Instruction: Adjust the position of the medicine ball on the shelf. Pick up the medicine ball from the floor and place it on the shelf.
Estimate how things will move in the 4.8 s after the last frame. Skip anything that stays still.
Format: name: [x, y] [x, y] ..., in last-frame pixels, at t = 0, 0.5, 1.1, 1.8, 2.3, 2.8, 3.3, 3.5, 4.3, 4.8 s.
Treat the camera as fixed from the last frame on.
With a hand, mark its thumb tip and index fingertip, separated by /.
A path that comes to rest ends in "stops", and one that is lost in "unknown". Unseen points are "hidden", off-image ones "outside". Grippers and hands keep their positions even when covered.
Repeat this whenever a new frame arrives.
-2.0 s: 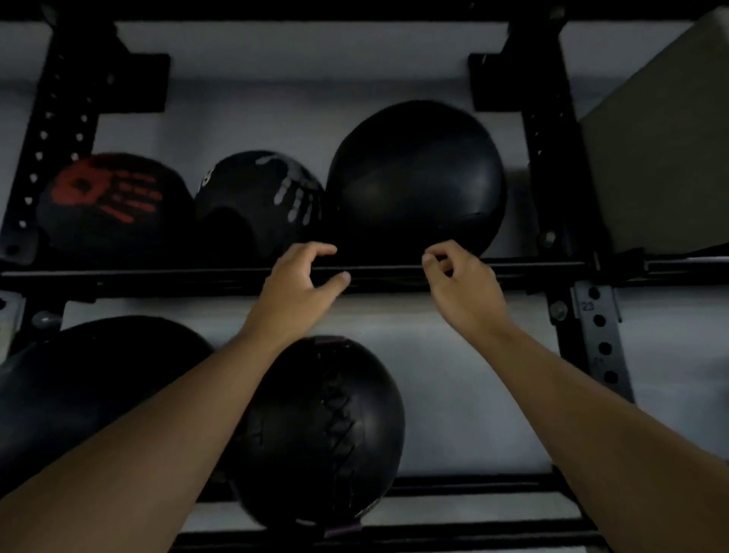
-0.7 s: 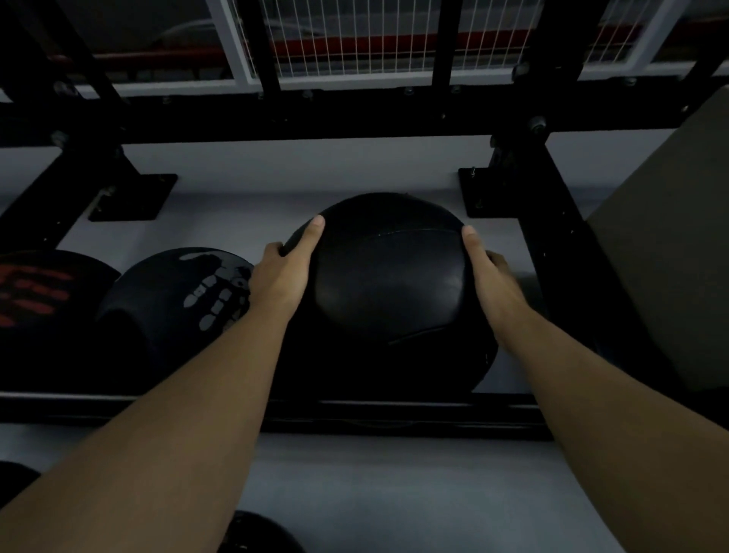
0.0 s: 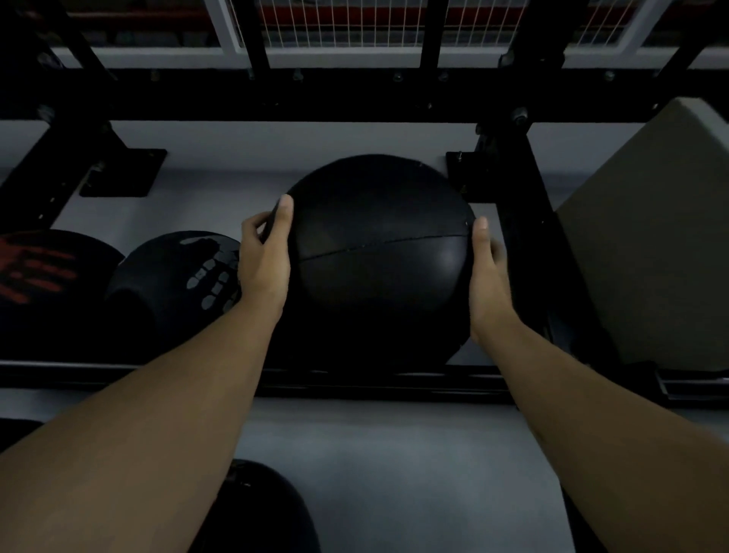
large plain black medicine ball: [376, 265] [445, 206] hidden outside outside outside hidden hidden hidden hidden
left hand: [289, 196]/[281, 211] [290, 119]/[295, 150] [176, 266]/[224, 297] [344, 518]/[338, 499] [367, 528]/[348, 511] [384, 552]/[357, 508] unknown
right hand: [479, 218]/[472, 228] [626, 148]/[593, 167] outside outside/[650, 526] outside/[614, 540] [579, 551]/[583, 524] unknown

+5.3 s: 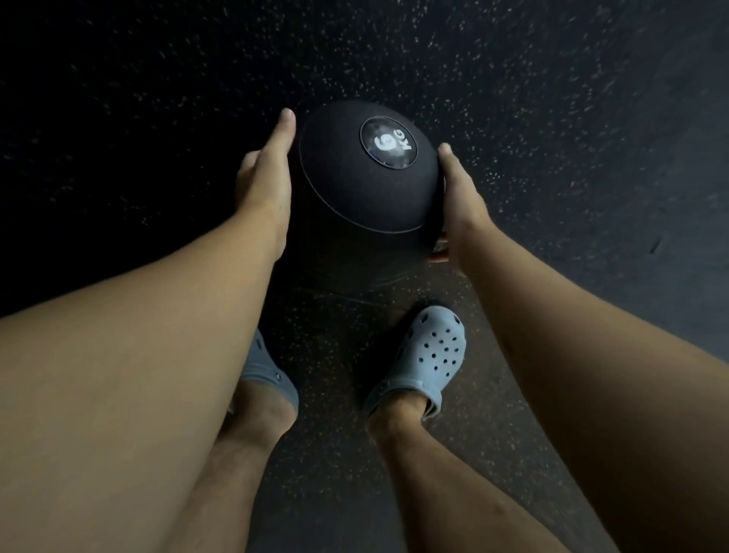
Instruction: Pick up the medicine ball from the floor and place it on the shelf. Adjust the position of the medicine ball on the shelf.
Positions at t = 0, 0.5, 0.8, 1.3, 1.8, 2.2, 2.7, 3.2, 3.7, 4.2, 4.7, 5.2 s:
small black 6 kg slam ball: [362, 194] [337, 204] hidden hidden hidden hidden hidden hidden hidden hidden hidden hidden
left hand: [299, 110]/[294, 148] [261, 103]/[282, 147] unknown
right hand: [438, 145]/[425, 176] [439, 117]/[415, 156] unknown

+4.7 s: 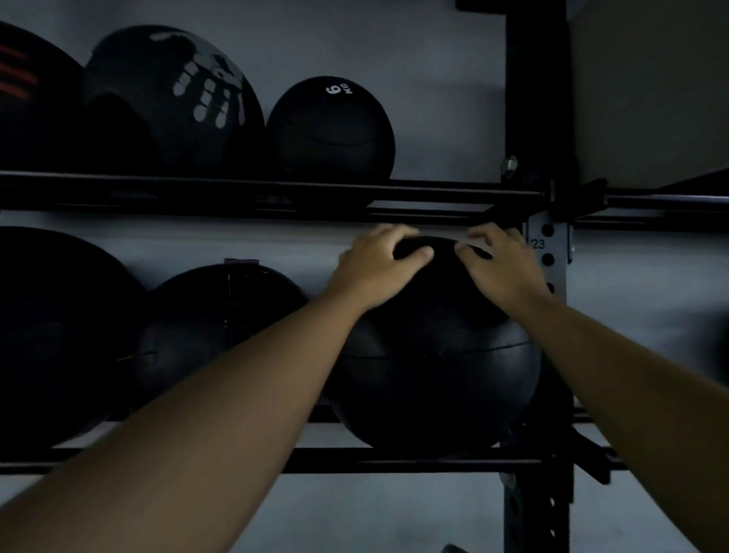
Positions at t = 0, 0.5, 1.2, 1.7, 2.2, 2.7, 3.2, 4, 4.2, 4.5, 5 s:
black laced medicine ball with purple tabs: [216, 331] [216, 331] [223, 368] [194, 358] [225, 331] stops
large plain black medicine ball: [433, 348] [424, 349] [435, 331] stops
left hand: [433, 254]/[419, 233] [411, 270]/[402, 245] [260, 261]/[260, 246] [191, 285]/[205, 269] [102, 250]/[119, 230] outside outside [284, 93]/[292, 86] [322, 94]/[328, 72] [315, 109]/[321, 82] [285, 101]/[290, 69]
right hand: [458, 245]/[465, 239] [444, 254]/[469, 243] [275, 254]/[301, 232] [196, 286]/[240, 248] [109, 257]/[162, 219] outside outside [354, 89]/[355, 103] [354, 86]/[380, 91] [333, 90]/[368, 88] [301, 75]/[330, 64]

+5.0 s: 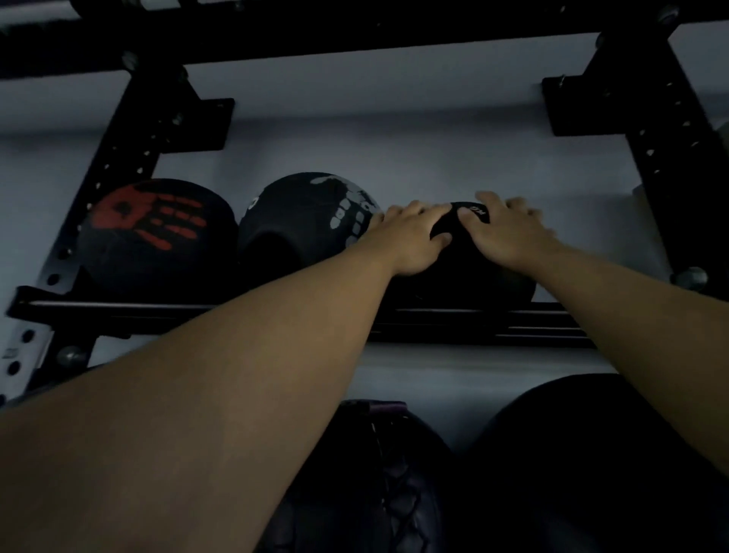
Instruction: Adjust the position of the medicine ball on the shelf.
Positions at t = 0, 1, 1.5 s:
small black 6 kg slam ball: [467, 268] [479, 238] [479, 238]
8 kg medicine ball with grey handprint: [308, 228] [307, 240] [278, 236]
left hand: [440, 226]/[438, 197] [301, 202]/[290, 179] [143, 184]/[150, 168]
right hand: [456, 202]/[473, 190] [316, 201]/[333, 179] [171, 164]/[195, 149]

